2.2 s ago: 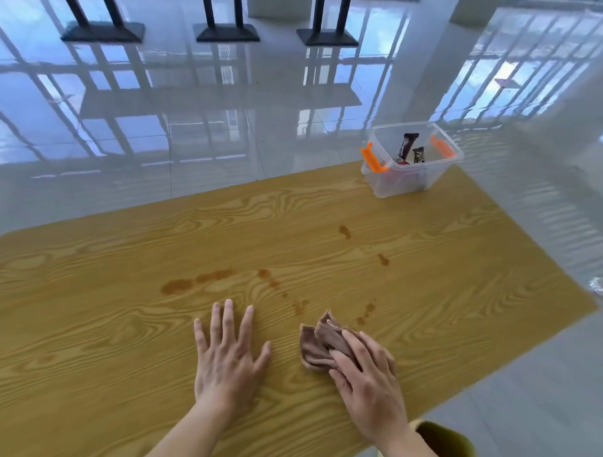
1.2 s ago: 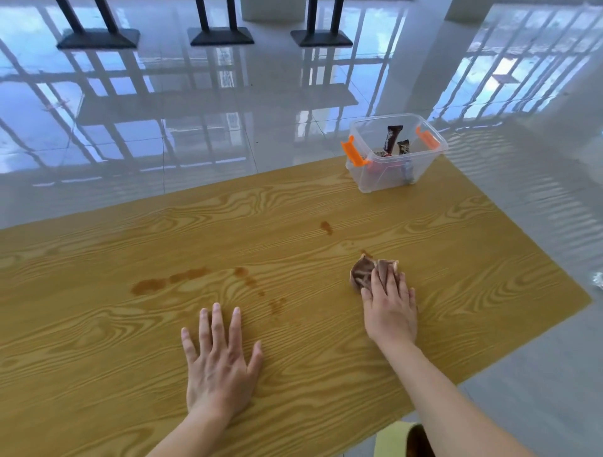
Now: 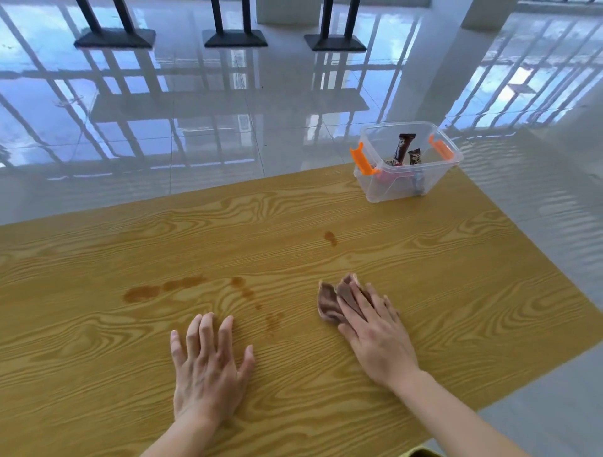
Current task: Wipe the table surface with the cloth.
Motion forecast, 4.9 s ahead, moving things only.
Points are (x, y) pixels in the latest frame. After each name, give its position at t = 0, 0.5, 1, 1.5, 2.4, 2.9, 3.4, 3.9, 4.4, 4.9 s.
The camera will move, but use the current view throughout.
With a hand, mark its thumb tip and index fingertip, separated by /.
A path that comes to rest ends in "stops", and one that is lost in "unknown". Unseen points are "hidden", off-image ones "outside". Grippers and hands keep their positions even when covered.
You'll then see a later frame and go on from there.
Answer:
brown cloth: (340, 301) (338, 305) (357, 279) (358, 245) (341, 239) (341, 260) (316, 272) (259, 272) (232, 265) (206, 269)
left hand: (250, 349)/(229, 325) (250, 349)/(228, 326) (250, 350)/(229, 325) (251, 351)/(229, 326) (249, 344)/(229, 328) (250, 351)/(228, 325) (208, 355)/(198, 326) (162, 358)/(139, 329) stops
right hand: (344, 322)/(343, 292) (346, 333)/(342, 303) (365, 299)/(364, 272) (359, 260)/(364, 240) (342, 254)/(343, 235) (335, 279)/(342, 257) (304, 293)/(311, 269) (254, 299)/(256, 272) (230, 290)/(232, 264) (204, 296)/(205, 269)

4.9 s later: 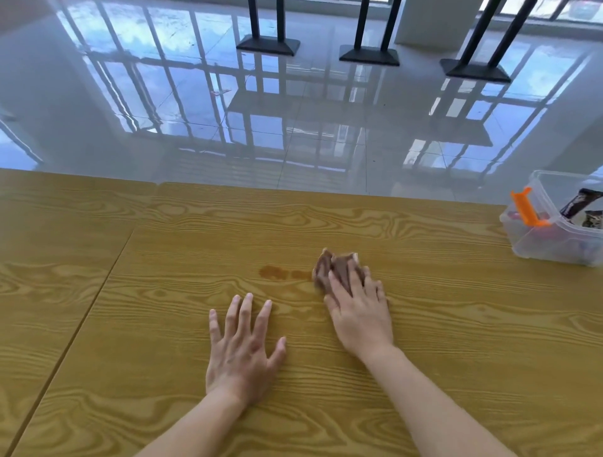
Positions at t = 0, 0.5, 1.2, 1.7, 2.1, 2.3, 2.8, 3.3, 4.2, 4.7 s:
brown cloth: (336, 271) (312, 272) (308, 297) (285, 293) (257, 295) (297, 234) (276, 229) (261, 226) (184, 277) (176, 238)
left hand: (283, 338)/(267, 303) (279, 339)/(265, 305) (232, 314)/(217, 280) (231, 316)/(213, 285) (219, 311)/(209, 286) (222, 312)/(212, 289) (184, 319)/(185, 291) (176, 319)/(170, 291) (169, 298)/(172, 278) (161, 258)/(163, 238)
right hand: (330, 296)/(333, 270) (307, 299)/(311, 273) (312, 326)/(313, 294) (291, 322)/(291, 289) (265, 323)/(259, 294) (291, 248)/(299, 231) (267, 243)/(275, 227) (259, 241)/(263, 223) (204, 295)/(189, 274) (197, 247)/(181, 232)

